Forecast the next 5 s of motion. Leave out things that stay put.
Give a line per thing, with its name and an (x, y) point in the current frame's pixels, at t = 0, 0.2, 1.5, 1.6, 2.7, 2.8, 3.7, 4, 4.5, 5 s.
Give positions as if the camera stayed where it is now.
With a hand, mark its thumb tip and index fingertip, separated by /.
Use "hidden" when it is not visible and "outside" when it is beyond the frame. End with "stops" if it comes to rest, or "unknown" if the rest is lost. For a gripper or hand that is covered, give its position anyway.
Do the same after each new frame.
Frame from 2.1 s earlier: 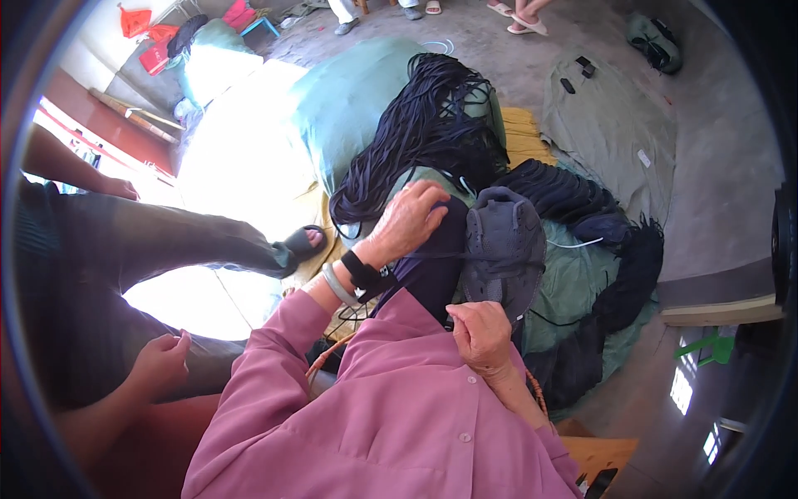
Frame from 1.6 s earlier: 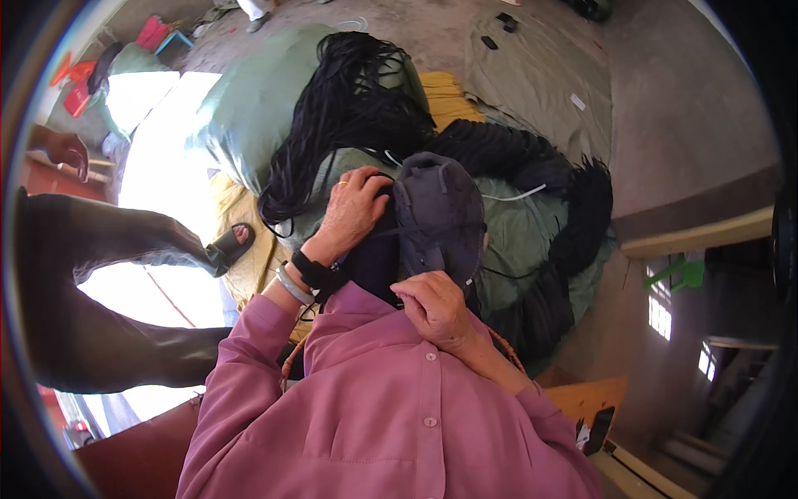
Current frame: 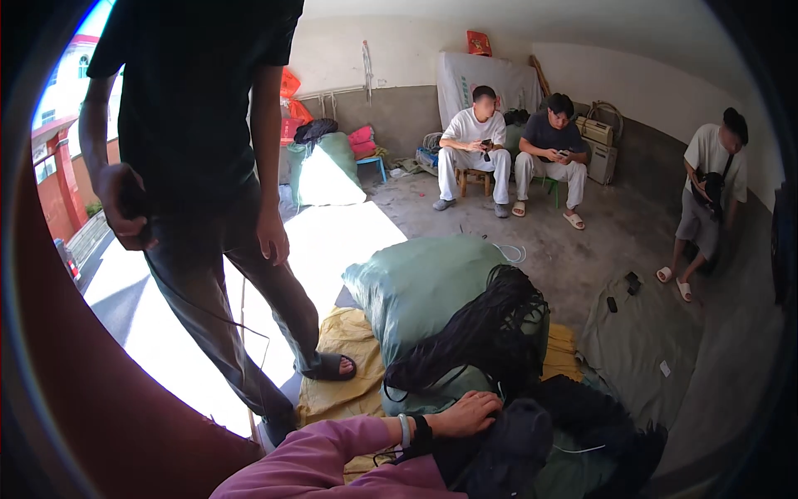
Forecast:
left hand: (490, 421)/(500, 408) (488, 422)/(498, 408) (482, 417)/(493, 404) (483, 418)/(495, 405) (483, 413)/(495, 400) (482, 412)/(495, 401) (492, 419)/(493, 410) (492, 420)/(503, 407) (490, 419)/(502, 407) (495, 368)/(499, 369)

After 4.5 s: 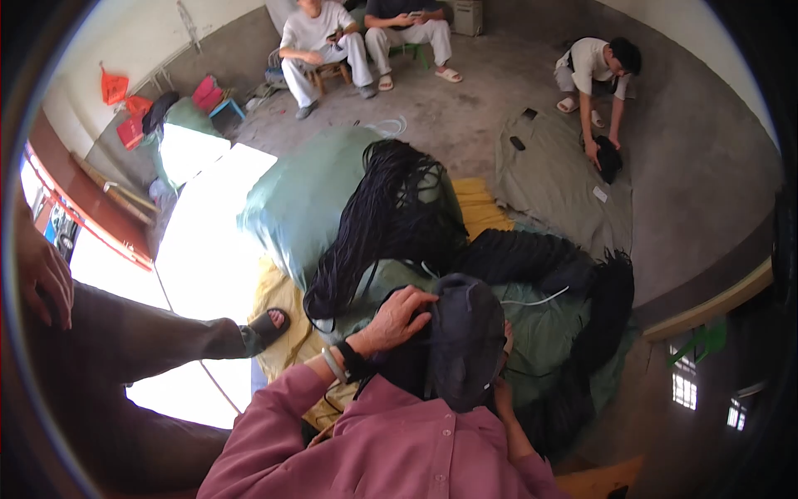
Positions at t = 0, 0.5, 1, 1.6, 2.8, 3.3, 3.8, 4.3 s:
left hand: (429, 315)/(436, 298) (409, 258)/(415, 257) (415, 242)/(424, 242) (423, 241)/(428, 239) (438, 272)/(442, 266) (439, 292)/(438, 290) (455, 322)/(451, 312) (436, 313)/(443, 305)
right hand: (489, 379)/(486, 378) (502, 382)/(494, 378) (503, 381)/(495, 376) (503, 386)/(498, 378) (513, 392)/(513, 386) (533, 340)/(534, 327) (356, 361)/(356, 308) (343, 372)/(338, 329)

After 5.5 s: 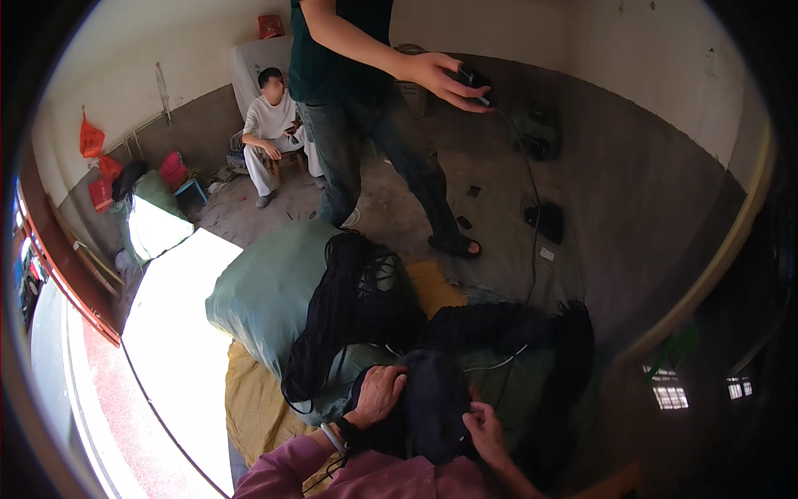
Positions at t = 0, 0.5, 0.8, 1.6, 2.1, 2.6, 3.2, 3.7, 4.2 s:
right hand: (463, 416)/(471, 405) (452, 418)/(467, 401) (454, 418)/(464, 403) (373, 429)/(365, 399) (366, 433)/(359, 414) (441, 406)/(437, 402) stops

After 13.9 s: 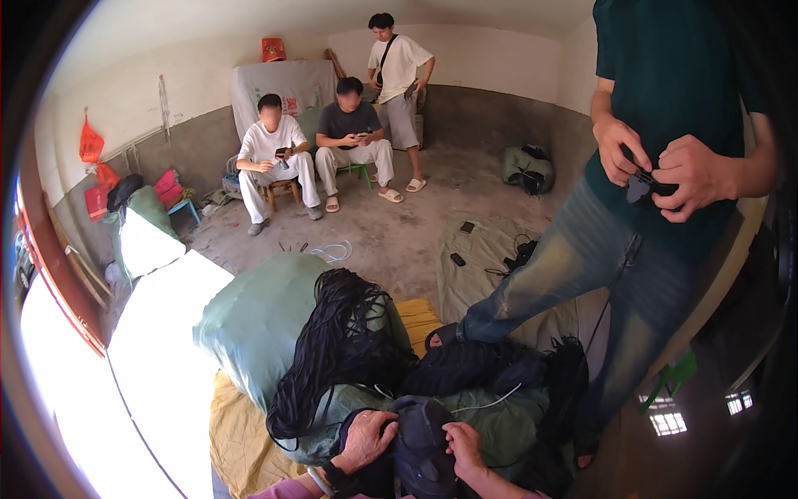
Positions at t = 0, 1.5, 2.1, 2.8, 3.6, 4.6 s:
right hand: (446, 427)/(443, 428) (428, 405)/(427, 406) (429, 404)/(429, 405) (429, 405)/(429, 406) (426, 403)/(427, 402) (438, 384)/(438, 385)

